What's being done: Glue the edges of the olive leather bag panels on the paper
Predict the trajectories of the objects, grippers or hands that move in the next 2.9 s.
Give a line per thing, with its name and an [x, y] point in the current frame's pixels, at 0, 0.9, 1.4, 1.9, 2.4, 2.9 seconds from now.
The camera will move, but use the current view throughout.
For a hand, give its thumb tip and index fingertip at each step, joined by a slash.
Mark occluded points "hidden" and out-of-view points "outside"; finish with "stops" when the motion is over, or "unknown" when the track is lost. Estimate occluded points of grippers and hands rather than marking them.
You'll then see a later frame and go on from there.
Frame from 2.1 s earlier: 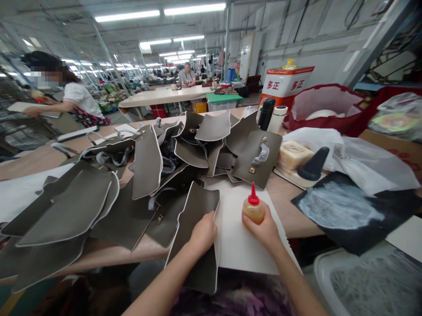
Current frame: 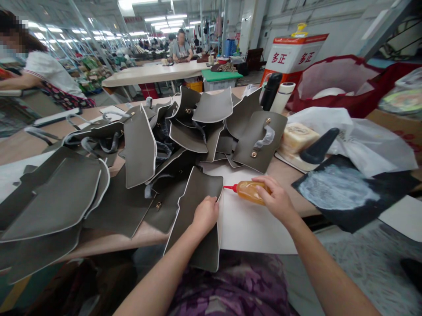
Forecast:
amber glue bottle with red nozzle: [251, 191] [254, 202] [260, 220] [265, 241] [265, 248] [266, 246]
right hand: [259, 187]/[253, 182] [261, 194]/[255, 190] [267, 211]/[258, 207] [273, 230]/[264, 226] [273, 235]/[263, 230] [271, 234]/[263, 230]

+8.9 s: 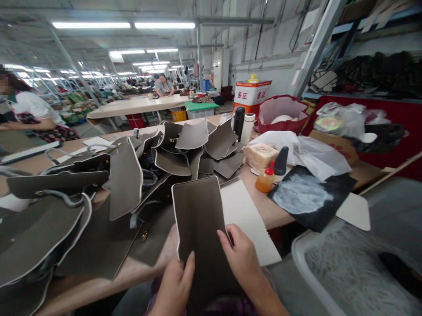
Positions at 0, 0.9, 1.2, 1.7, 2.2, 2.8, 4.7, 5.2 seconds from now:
olive leather bag panel: [203, 239] [207, 249] [208, 251] [202, 246] [198, 244] [198, 249] [226, 228] hidden
left hand: [196, 251]/[198, 249] [194, 265]/[198, 258] [193, 269]/[197, 262] [192, 254]/[194, 257] [183, 249]/[183, 249] [184, 251]/[185, 254] [211, 242]/[209, 228] [201, 211]/[204, 202]
right hand: [223, 230]/[224, 236] [226, 214]/[231, 227] [227, 206]/[233, 220] [223, 230]/[230, 246] [232, 240]/[230, 262] [223, 241]/[232, 260] [240, 269]/[235, 265] [239, 196]/[235, 194]

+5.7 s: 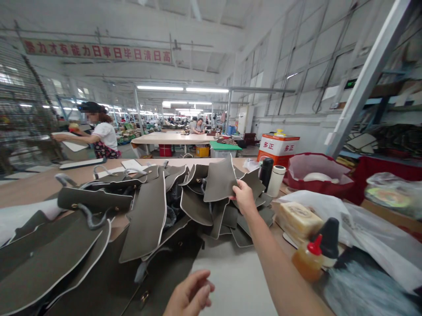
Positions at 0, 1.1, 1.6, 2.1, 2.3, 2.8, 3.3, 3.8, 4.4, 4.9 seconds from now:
olive leather bag panel: [220, 180] outside outside hidden hidden hidden hidden hidden hidden hidden
olive leather bag panel: [218, 218] [218, 218] [218, 218] [218, 218] [231, 195] [226, 296] outside outside outside outside
left hand: [206, 286]/[210, 275] outside/[200, 308] outside/[214, 298] [229, 230]/[224, 212] [215, 214]/[217, 207] [179, 314]/[176, 286] outside/[186, 304] outside outside outside
right hand: [231, 186]/[230, 182] outside outside unknown

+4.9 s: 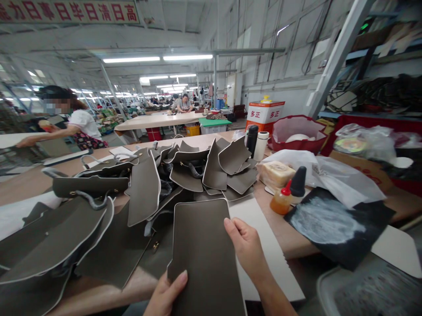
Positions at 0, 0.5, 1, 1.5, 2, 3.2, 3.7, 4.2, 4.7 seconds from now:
olive leather bag panel: [204, 259] [209, 257] [210, 254] [211, 255] [212, 255] [211, 257] [216, 260] [219, 262] [221, 264]
left hand: [187, 272]/[191, 259] [193, 266]/[195, 255] [194, 261]/[195, 252] [195, 258]/[196, 247] [195, 252]/[197, 243] [193, 257]/[193, 247] [198, 261]/[197, 251] [200, 267]/[197, 253] [201, 268]/[201, 255]
right hand: [226, 221]/[239, 238] [231, 228]/[237, 245] [238, 234]/[236, 252] [233, 246]/[236, 262] [235, 261]/[243, 283] [236, 256]/[239, 265] [237, 246]/[246, 265] [238, 236]/[248, 255] [241, 229]/[250, 247]

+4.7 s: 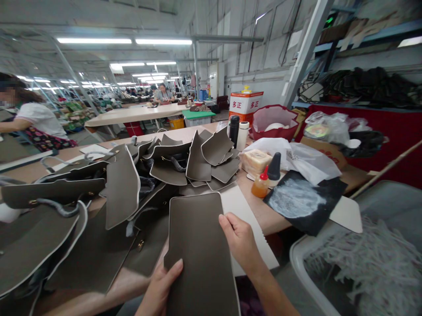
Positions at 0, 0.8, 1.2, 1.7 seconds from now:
olive leather bag panel: [199, 254] [193, 241] stops
left hand: [185, 260]/[185, 247] [181, 241]/[180, 232] stops
right hand: [221, 217]/[230, 233] [224, 249]/[230, 267] [223, 251]/[224, 266] [222, 241]/[226, 259]

